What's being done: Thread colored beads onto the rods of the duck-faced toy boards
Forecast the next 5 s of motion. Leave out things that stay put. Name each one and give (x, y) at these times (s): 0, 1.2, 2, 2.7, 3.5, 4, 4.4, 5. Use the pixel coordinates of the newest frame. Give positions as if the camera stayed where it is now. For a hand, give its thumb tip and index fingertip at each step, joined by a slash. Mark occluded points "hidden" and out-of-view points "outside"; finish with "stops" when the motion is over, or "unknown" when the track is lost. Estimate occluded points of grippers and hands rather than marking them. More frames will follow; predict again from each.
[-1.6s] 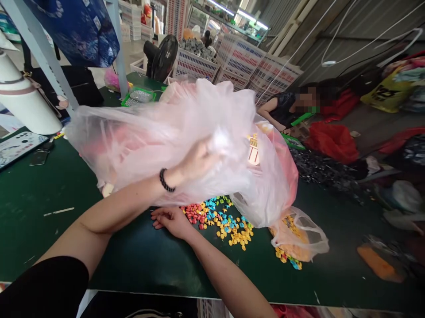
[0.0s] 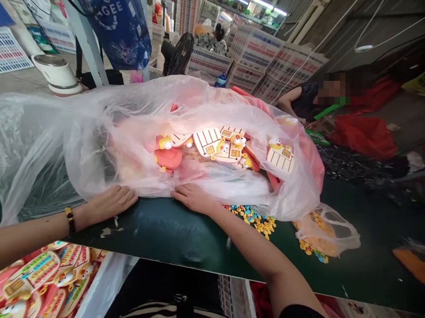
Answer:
large translucent plastic bag: (166, 146) (165, 143) (167, 150) (196, 150) stops
duck-faced toy board: (208, 141) (208, 141) (228, 138) (201, 251) (204, 243) (207, 235) (206, 235) (207, 238)
red bead: hidden hidden hidden hidden (240, 218) (215, 217) (214, 232) hidden
right hand: (178, 199)/(171, 194) (196, 159)/(197, 147) (236, 145)/(232, 138) (224, 214)/(219, 213) (238, 222)/(239, 221) (218, 221)/(213, 216) (216, 241)/(209, 227) (220, 213)/(214, 210)

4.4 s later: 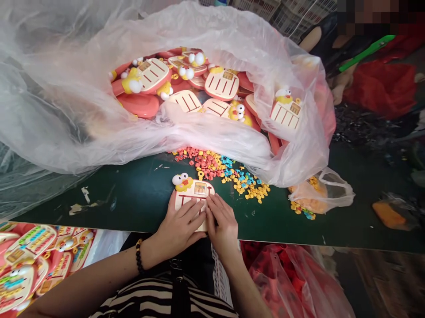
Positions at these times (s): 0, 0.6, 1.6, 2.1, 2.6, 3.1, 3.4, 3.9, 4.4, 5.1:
red bead: hidden (214, 178) (203, 178) (206, 189) (210, 189) (209, 188) (208, 189) (182, 197) hidden hidden
red bead: hidden hidden hidden hidden hidden hidden hidden hidden (215, 173) (218, 185)
left hand: (205, 230)/(207, 213) (199, 236)/(193, 198) (197, 235)/(202, 200) (198, 236)/(190, 205) (195, 234)/(189, 205) (195, 234)/(188, 206) (196, 234)/(187, 209) (189, 225)/(189, 204) (194, 233)/(191, 205) (194, 230)/(195, 207)
right hand: (206, 208)/(200, 195) (212, 180)/(206, 178) (206, 175)/(201, 174) (206, 202)/(199, 193) (211, 187)/(206, 186) (206, 197)/(208, 181) (204, 198)/(211, 181) (189, 218)/(184, 199) (218, 174)/(214, 172) (219, 189)/(217, 180)

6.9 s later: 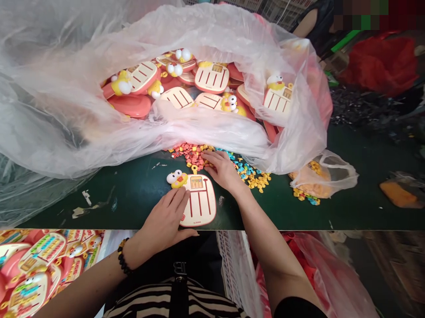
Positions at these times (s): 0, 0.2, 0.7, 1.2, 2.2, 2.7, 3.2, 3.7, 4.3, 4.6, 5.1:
yellow bead: hidden hidden (213, 163) (205, 183) hidden hidden hidden hidden hidden hidden hidden
yellow bead: hidden hidden hidden hidden (203, 171) (205, 183) hidden hidden hidden hidden hidden
yellow bead: hidden hidden hidden hidden hidden hidden (218, 166) (200, 180) (202, 198) (198, 207) (197, 206)
left hand: (197, 231)/(190, 193) (194, 234)/(187, 199) (191, 231)/(190, 205) (191, 229)/(188, 208) (201, 229)/(198, 202) (200, 226)/(199, 205) (204, 227)/(203, 197) (206, 229)/(204, 201) (202, 227)/(203, 209) (202, 228)/(199, 201) (205, 232)/(198, 197)
right hand: (208, 164)/(201, 154) (224, 167)/(220, 155) (213, 165)/(210, 163) (209, 182)/(203, 181) (209, 174)/(202, 171) (204, 195)/(198, 185) (220, 167)/(216, 164) (204, 182)/(199, 181) (205, 202)/(201, 190) (206, 206)/(198, 197) (201, 207)/(192, 203)

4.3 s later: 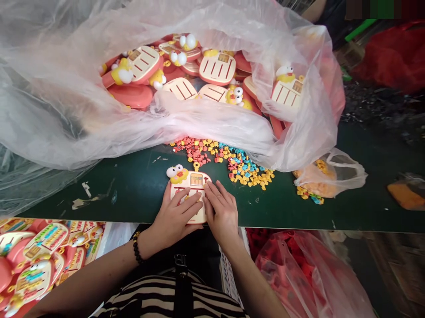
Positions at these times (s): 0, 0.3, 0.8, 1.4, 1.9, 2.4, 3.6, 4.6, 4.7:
yellow bead: (203, 193) (199, 202) (198, 201) (192, 191) (197, 191) hidden hidden hidden hidden
blue bead: hidden hidden hidden hidden hidden hidden (233, 150) (208, 175) (208, 177)
left hand: (202, 223)/(204, 205) (202, 224)/(200, 196) (205, 227)/(199, 193) (206, 222)/(194, 187) (203, 224)/(195, 188) (202, 221)/(197, 191) (203, 223)/(199, 194) stops
right hand: (206, 198)/(202, 186) (207, 202)/(199, 193) (202, 202)/(192, 198) (193, 194)/(185, 184) (206, 193)/(196, 192) (221, 158)/(217, 156) (233, 152)/(226, 146) (209, 186)/(200, 178) (211, 189)/(201, 181)

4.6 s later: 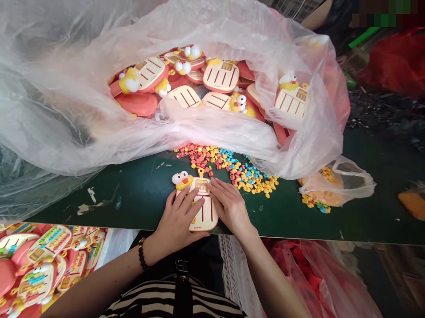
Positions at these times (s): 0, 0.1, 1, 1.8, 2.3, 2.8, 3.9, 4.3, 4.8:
blue bead: (211, 182) (211, 184) (204, 200) hidden hidden (203, 222) stops
blue bead: hidden hidden hidden (217, 182) (205, 198) hidden hidden hidden hidden
blue bead: hidden hidden hidden hidden hidden hidden (235, 158) (220, 178) (211, 187)
left hand: (206, 230)/(204, 201) (207, 231)/(204, 201) (209, 230)/(209, 200) (208, 230)/(209, 211) (208, 229)/(206, 207) (214, 239)/(214, 199) (212, 234)/(211, 202) (211, 236)/(212, 208) (211, 233)/(213, 211)
right hand: (211, 193)/(202, 185) (213, 196)/(203, 189) (210, 183)/(205, 180) (217, 184)/(213, 176) (217, 206)/(205, 195) (234, 162)/(231, 160) (234, 161)/(229, 159) (221, 175)/(219, 173) (214, 190)/(207, 182)

